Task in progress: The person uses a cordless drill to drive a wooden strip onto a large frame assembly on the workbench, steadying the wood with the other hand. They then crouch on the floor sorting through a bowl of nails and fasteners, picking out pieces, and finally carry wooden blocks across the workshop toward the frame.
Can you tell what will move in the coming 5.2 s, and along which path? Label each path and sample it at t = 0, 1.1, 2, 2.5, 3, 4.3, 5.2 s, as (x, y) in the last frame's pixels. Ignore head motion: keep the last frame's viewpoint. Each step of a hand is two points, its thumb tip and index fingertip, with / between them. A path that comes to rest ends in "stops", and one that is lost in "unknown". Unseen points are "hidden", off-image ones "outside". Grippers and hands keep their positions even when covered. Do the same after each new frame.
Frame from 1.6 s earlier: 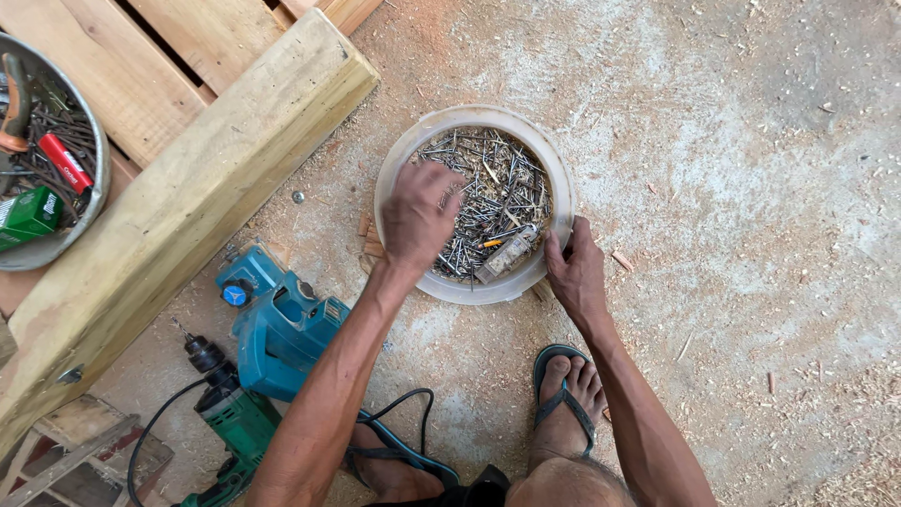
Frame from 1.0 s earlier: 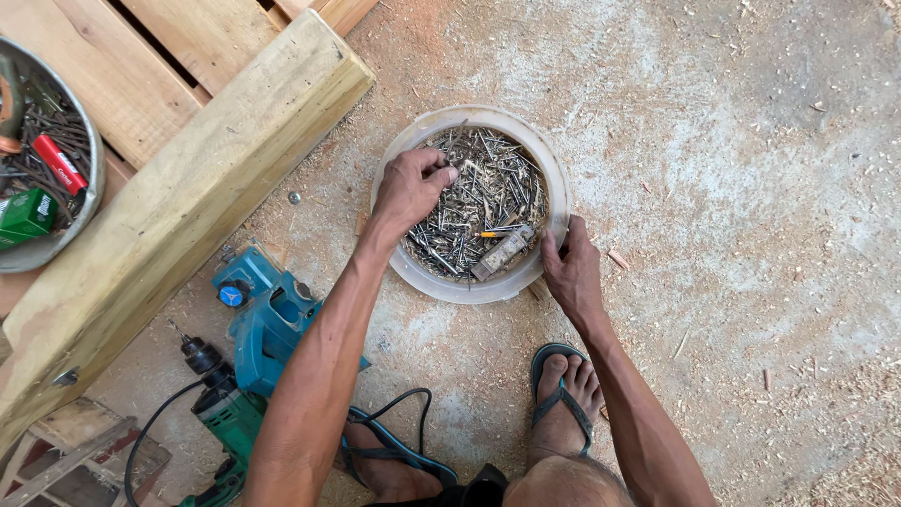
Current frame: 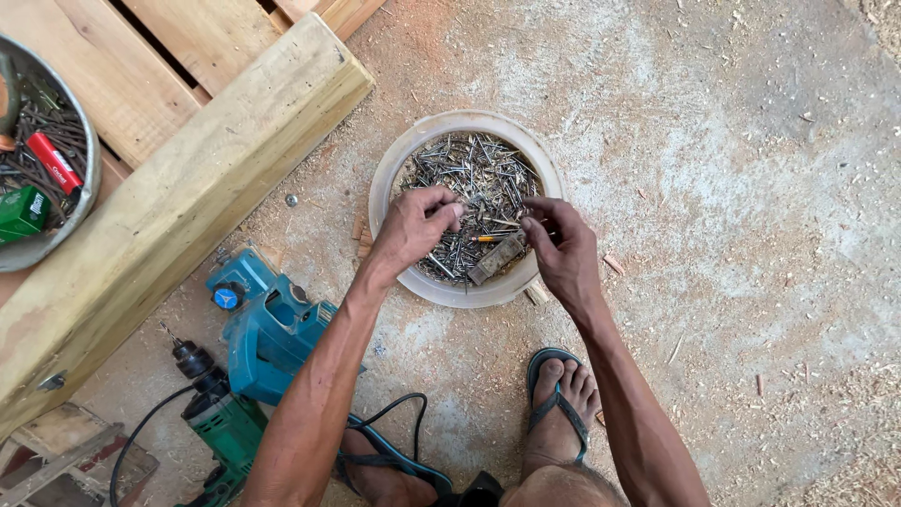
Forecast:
gray rectangular metal block: (497, 258) (492, 262) (485, 167) stops
left hand: (462, 209)/(461, 217) (472, 208)/(474, 211) (495, 222)/(486, 221) (488, 203)/(485, 209) (449, 209)/(455, 195) (494, 236)/(498, 245) (472, 226)/(460, 241)
right hand: (525, 223)/(525, 204) (523, 251)/(500, 238) (578, 243)/(580, 227) (578, 270)/(580, 255) (578, 277)/(580, 262) (501, 248)/(497, 231) (571, 250)/(567, 236)

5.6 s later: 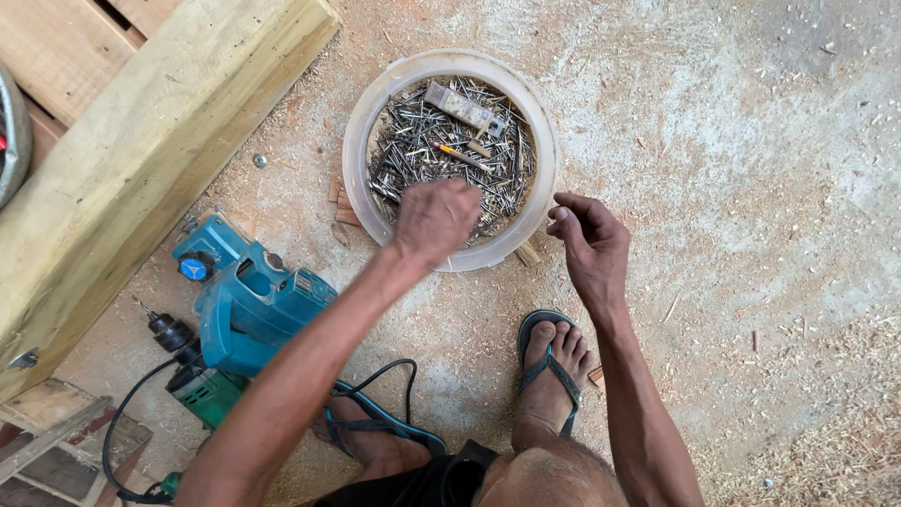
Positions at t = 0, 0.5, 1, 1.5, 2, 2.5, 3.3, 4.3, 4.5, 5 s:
small bunch of steel nails: hidden hidden hidden hidden hidden hidden hidden hidden (455, 179) (429, 192)
left hand: (470, 199)/(456, 220) (481, 196)/(483, 194) (509, 202)/(509, 205) (450, 198)/(447, 198) (438, 179)/(422, 182) (495, 196)/(492, 204) (446, 187)/(446, 177) (481, 165)/(479, 175) (454, 169)/(457, 170) (432, 195)/(429, 205)
right hand: (561, 212)/(558, 198) (571, 214)/(566, 200) (551, 210)/(553, 194) (541, 208)/(545, 190) (543, 201)/(550, 183) (546, 207)/(556, 189) (540, 205)/(544, 187) (539, 201)/(546, 182) (541, 201)/(547, 182) (473, 168)/(465, 157)

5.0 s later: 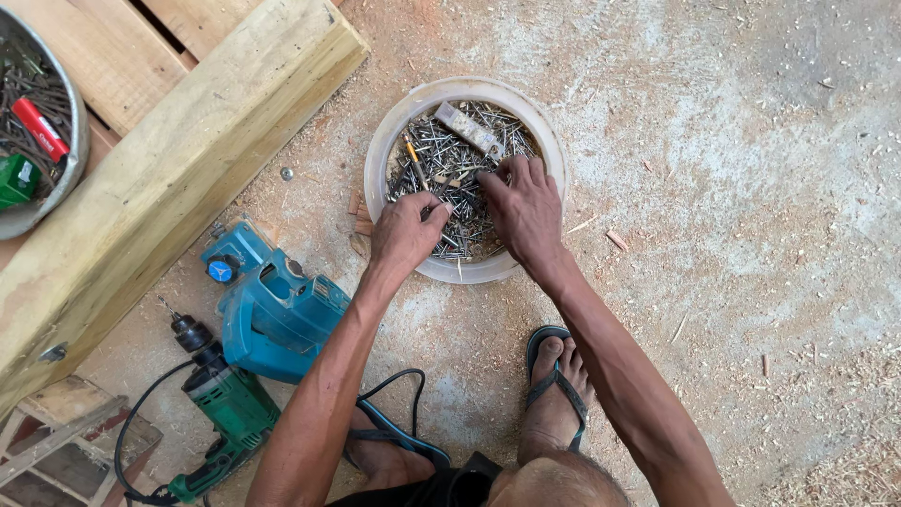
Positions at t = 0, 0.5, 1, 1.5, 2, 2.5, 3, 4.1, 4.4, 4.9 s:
small bunch of steel nails: (445, 207) (462, 208) (461, 200) (383, 192) hidden hidden hidden (456, 205) (462, 202) (469, 193)
left hand: (448, 210)/(445, 219) (465, 205)/(471, 209) (466, 199)/(471, 200) (377, 166)/(388, 156) (410, 184)/(417, 179) (445, 207)/(429, 202) (484, 200)/(494, 185) (488, 216)/(477, 211) (487, 219)/(488, 196) (472, 192)/(474, 188)
right hand: (488, 185)/(480, 175) (524, 220)/(519, 218) (546, 229)/(552, 193) (484, 209)/(487, 195) (498, 178)/(509, 179) (549, 179)/(545, 180) (534, 180)/(529, 167) (539, 209)/(543, 196) (553, 209)/(554, 197) (574, 210)/(573, 198)

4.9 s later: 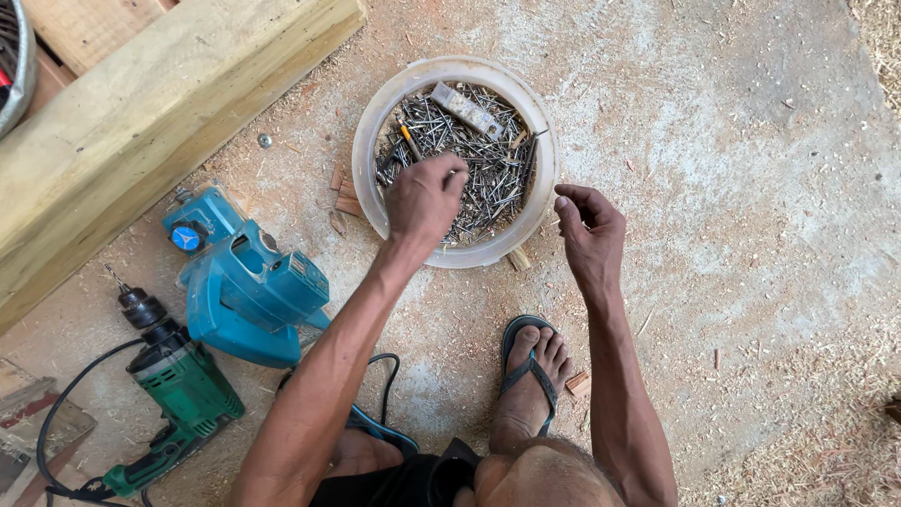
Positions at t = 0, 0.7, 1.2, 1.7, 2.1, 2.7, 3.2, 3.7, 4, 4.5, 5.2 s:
long silver twist drill bit: hidden hidden hidden (432, 218) (466, 162) (486, 165) stops
small bunch of steel nails: (459, 176) (468, 164) (461, 177) (407, 174) (389, 160) (422, 198) (438, 211) (445, 195) (439, 184) (422, 180) (412, 187)
left hand: (461, 176)/(463, 171) (476, 169)/(481, 168) (480, 176)/(478, 175) (410, 145)/(419, 142) (410, 154)/(411, 157) (422, 203)/(427, 208) (462, 227)/(454, 226) (454, 181)/(464, 198) (451, 169)/(454, 173) (422, 158)/(425, 160) (419, 162)/(422, 169)
right hand: (559, 200)/(558, 190) (554, 206)/(553, 196) (500, 220)/(499, 212) (441, 221)/(450, 213) (490, 166)/(502, 166) (493, 187)/(494, 192) (498, 205)/(496, 194) (494, 205)/(491, 209) (486, 208)/(480, 213) (457, 213)/(464, 219) (476, 206)/(479, 209)

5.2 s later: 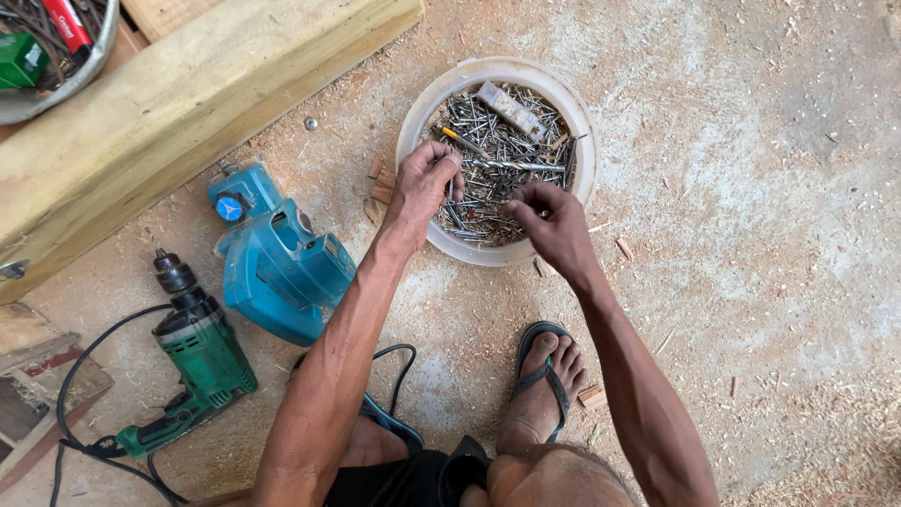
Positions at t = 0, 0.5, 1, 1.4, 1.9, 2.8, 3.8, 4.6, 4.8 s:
small bunch of steel nails: (450, 182) (475, 182) (444, 177) (450, 192) (432, 177) (485, 200) (466, 141) (438, 170) (465, 194)
left hand: (460, 158)/(462, 165) (498, 178)/(495, 185) (447, 155)/(461, 152) (454, 159)/(466, 159) (432, 148)/(446, 159) (507, 199)/(508, 196) (484, 140)/(488, 145) (459, 169)/(460, 175) (469, 200)/(474, 198)
right hand: (511, 207)/(513, 210) (523, 210)/(517, 213) (513, 212)/(521, 216) (528, 215)/(527, 220) (468, 237)/(475, 232) (515, 206)/(508, 213) (543, 200)/(550, 189) (540, 200)/(542, 199) (549, 196)/(547, 202)

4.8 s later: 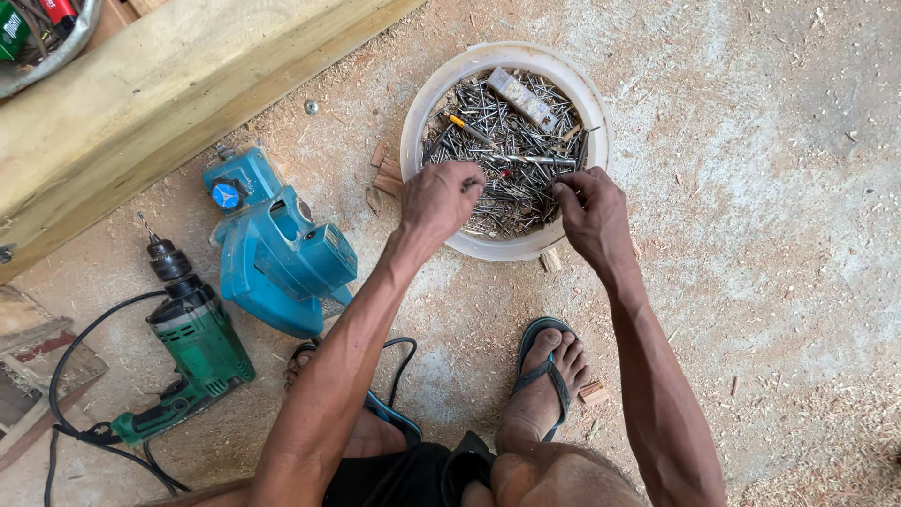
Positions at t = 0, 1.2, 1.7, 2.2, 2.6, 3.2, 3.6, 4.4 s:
small bunch of steel nails: (470, 183) (485, 194) (471, 178) (457, 161) (466, 171) (482, 187) stops
left hand: (475, 189)/(479, 187) (494, 191)/(506, 197) (504, 157)/(500, 132) (475, 165)/(480, 169) (489, 190)/(486, 197) (492, 189)/(498, 188) (503, 217)/(485, 198) (490, 188)/(495, 199)
right hand: (557, 187)/(555, 193) (564, 196)/(551, 184) (554, 188)/(562, 176) (534, 197)/(533, 201) (562, 189)/(564, 190) (560, 190)/(561, 193) (560, 188)/(564, 184) (558, 192)/(555, 190)

